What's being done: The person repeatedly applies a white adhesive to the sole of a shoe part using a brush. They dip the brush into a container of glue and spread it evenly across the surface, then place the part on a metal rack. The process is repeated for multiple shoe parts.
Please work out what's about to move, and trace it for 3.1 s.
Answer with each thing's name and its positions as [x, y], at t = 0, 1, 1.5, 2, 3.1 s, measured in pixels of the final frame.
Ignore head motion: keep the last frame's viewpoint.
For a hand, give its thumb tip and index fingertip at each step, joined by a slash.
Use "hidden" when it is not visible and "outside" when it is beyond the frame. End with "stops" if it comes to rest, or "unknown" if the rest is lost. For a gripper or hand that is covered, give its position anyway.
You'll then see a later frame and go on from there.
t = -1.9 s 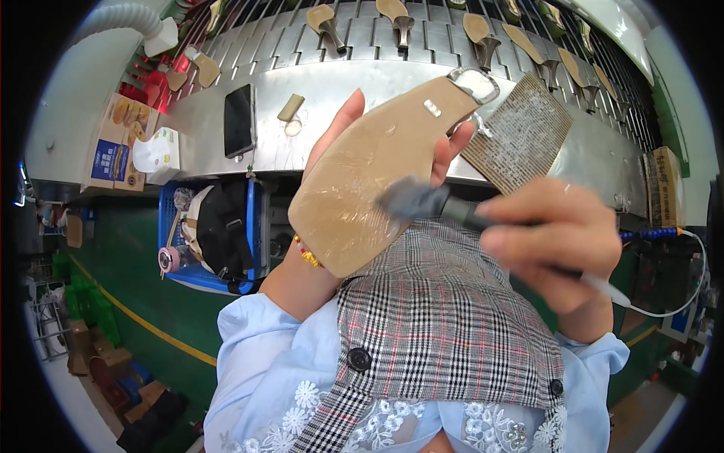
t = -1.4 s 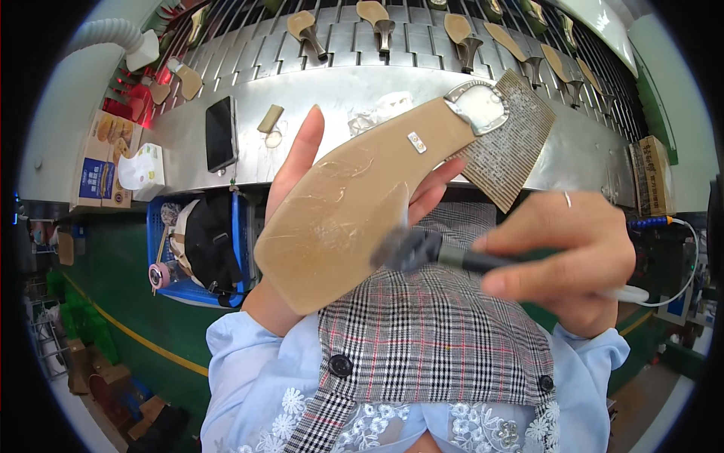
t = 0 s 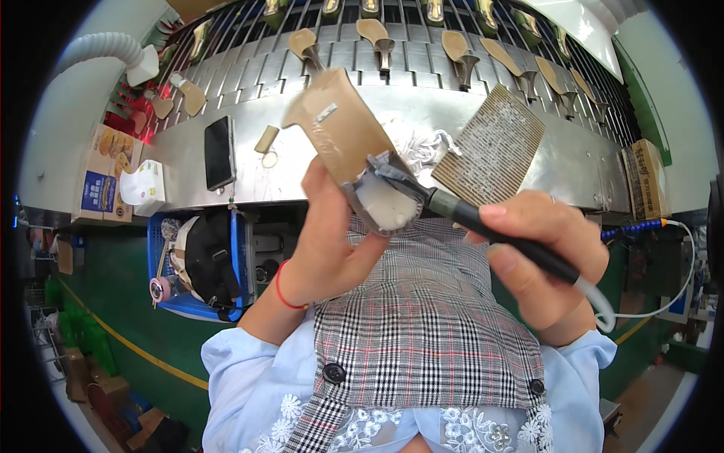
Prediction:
black glue brush with feed tube: [447, 205] [421, 287] [460, 259] [471, 249] [454, 136]
tan high-heeled shoe sole: [348, 138] [389, 194] [384, 192] [357, 194] [258, 65]
left hand: [374, 223]/[364, 158] [389, 245]/[381, 198] [370, 269]/[363, 194] [322, 283]/[311, 197] [258, 85]/[256, 85]
right hand: [485, 251]/[486, 214] [471, 314]/[459, 307] [490, 290]/[484, 292] [506, 291]/[511, 269] [469, 152]/[464, 142]

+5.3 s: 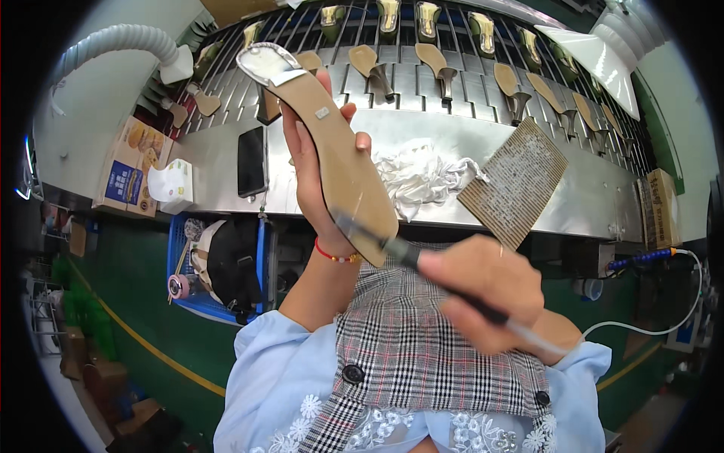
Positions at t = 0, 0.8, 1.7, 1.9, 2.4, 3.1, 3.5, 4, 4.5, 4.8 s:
black glue brush with feed tube: [402, 250] [391, 241] [412, 270] [424, 279] [464, 235] [457, 206] [414, 213] [379, 259] [407, 282] [418, 231]
tan high-heeled shoe sole: [334, 153] [349, 168] [357, 202] [357, 213] [356, 226] [335, 192] [350, 141] [358, 152] [392, 195] [389, 196]
left hand: [296, 133]/[291, 90] [314, 129]/[352, 105] [319, 137]/[393, 130] [311, 142]/[396, 142] [290, 158]/[390, 160] [363, 234]/[380, 189] [394, 219]/[391, 177] [384, 213]/[366, 191] [383, 256]/[376, 210] [371, 263]/[372, 209]
right hand: [433, 295]/[421, 258] [435, 289]/[413, 259] [466, 314]/[440, 296] [482, 296]/[457, 280] [515, 296]/[489, 275] [516, 237]/[490, 202] [452, 267]/[439, 237] [430, 292]/[411, 268] [467, 306]/[434, 281] [463, 292]/[437, 275]

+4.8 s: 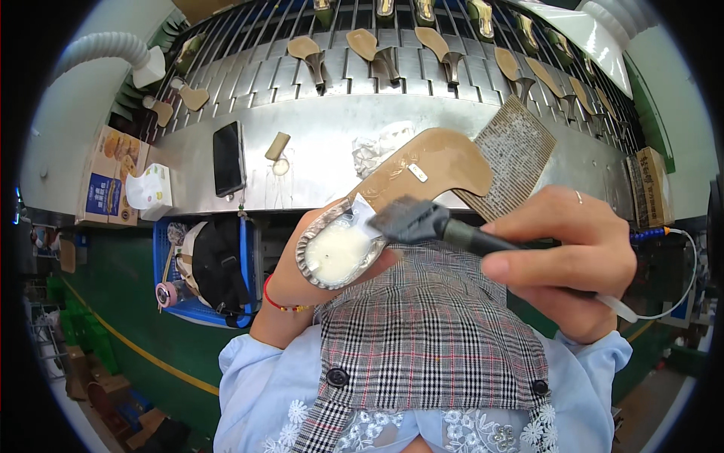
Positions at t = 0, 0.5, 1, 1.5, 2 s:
black glue brush with feed tube: [459, 234] [483, 251] [517, 208] [385, 229] [406, 200]
tan high-heeled shoe sole: [398, 187] [393, 192] [378, 186] [318, 126] [319, 96]
left hand: [388, 266]/[384, 203] [367, 278]/[367, 215] [328, 285]/[343, 206] [376, 209]/[362, 168] [344, 132]/[332, 106]
right hand: [511, 301]/[488, 287] [528, 289]/[517, 269] [553, 256]/[542, 215] [433, 271]/[419, 238] [444, 215]/[432, 189]

